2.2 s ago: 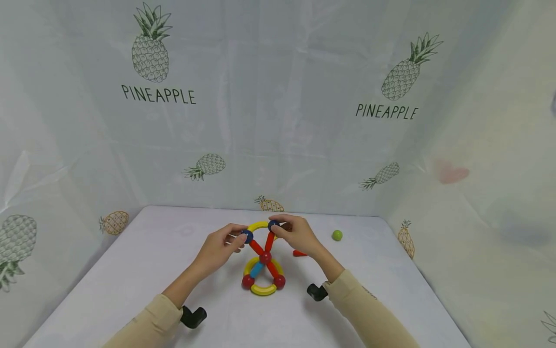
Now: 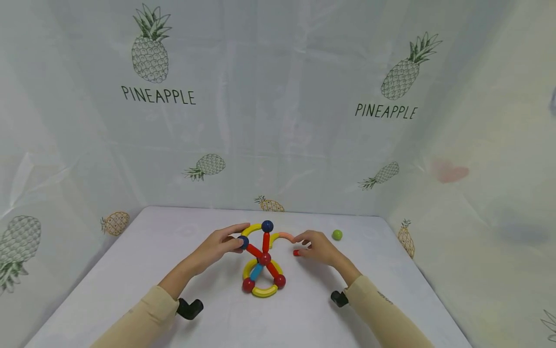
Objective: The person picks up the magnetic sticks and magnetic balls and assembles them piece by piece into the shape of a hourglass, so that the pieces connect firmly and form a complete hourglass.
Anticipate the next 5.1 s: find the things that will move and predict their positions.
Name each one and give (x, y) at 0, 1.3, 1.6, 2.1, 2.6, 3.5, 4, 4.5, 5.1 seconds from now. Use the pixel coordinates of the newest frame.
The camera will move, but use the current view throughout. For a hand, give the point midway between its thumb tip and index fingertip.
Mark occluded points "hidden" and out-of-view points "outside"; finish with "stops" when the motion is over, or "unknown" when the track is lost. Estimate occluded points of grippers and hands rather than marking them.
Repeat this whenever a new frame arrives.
red straight magnetic stick: (300, 252) (294, 246) (283, 242) (270, 245) (266, 248) stops
right hand: (296, 250) (291, 250) (281, 246) (269, 248) (265, 249) (278, 246) (325, 238) (338, 235) (337, 241)

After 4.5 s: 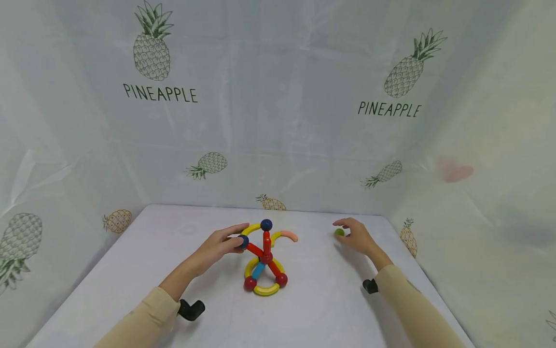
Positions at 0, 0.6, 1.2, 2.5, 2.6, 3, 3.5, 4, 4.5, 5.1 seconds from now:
green magnetic ball: (339, 233) (338, 235) (330, 232) (271, 232) (270, 233) stops
right hand: (340, 234) (339, 240) (331, 236) (270, 237) (269, 238) (267, 240) (266, 240) (289, 233) (283, 234) (283, 239)

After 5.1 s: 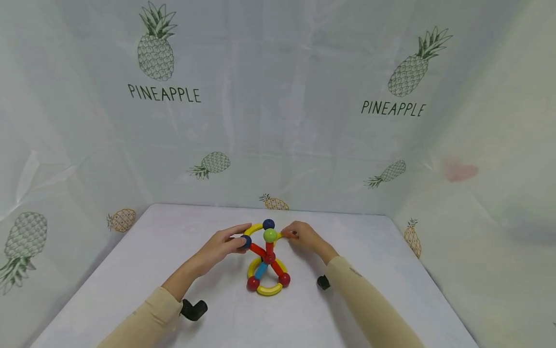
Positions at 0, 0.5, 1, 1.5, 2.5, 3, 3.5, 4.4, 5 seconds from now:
red straight magnetic stick: (270, 247) (270, 247) (270, 247) (270, 247) (270, 247) (272, 249) (277, 249) (281, 251) (283, 248)
green magnetic ball: (270, 235) (270, 235) (270, 235) (270, 235) (270, 235) (276, 238) (285, 240) (294, 243) (296, 237)
pink curved magnetic stick: (289, 234) (291, 240) (297, 246) (298, 241) (279, 216) (282, 218) (284, 221) (285, 228) (283, 226)
right hand: (286, 239) (287, 245) (293, 252) (294, 245) (277, 215) (280, 216) (282, 221) (281, 229) (278, 226)

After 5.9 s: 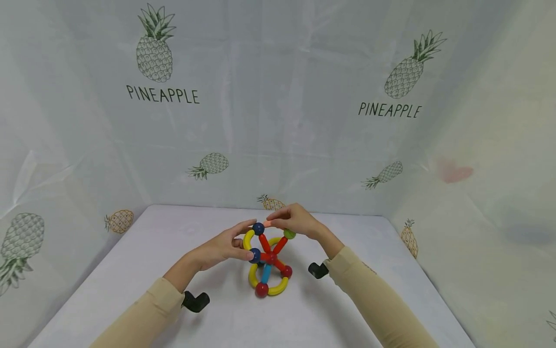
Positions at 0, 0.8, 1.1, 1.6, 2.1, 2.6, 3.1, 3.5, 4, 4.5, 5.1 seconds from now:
multicolored magnetic hourglass structure: (269, 258) (261, 255) stops
red straight magnetic stick: (280, 245) (269, 241) stops
green magnetic ball: (289, 233) (278, 226) (278, 226) (276, 226) (275, 225) (275, 225) (275, 226) (275, 226) (277, 227) stops
pink curved magnetic stick: (275, 223) (263, 221) (262, 220) (260, 220) (260, 220) (260, 220) (259, 220) (260, 220) stops
yellow curved magnetic stick: (275, 241) (275, 241) (275, 241) (275, 241) (281, 245) (291, 238) (289, 236) (285, 237) (284, 241) (278, 247) (271, 248)
left hand: (255, 240) (245, 239) (244, 238) (242, 238) (244, 238) (244, 238) (243, 238) (243, 239) stops
right hand: (269, 225) (285, 229) (281, 239) (277, 243) (282, 248) (288, 240) (287, 235) (284, 231) (281, 233) (280, 236) (276, 237)

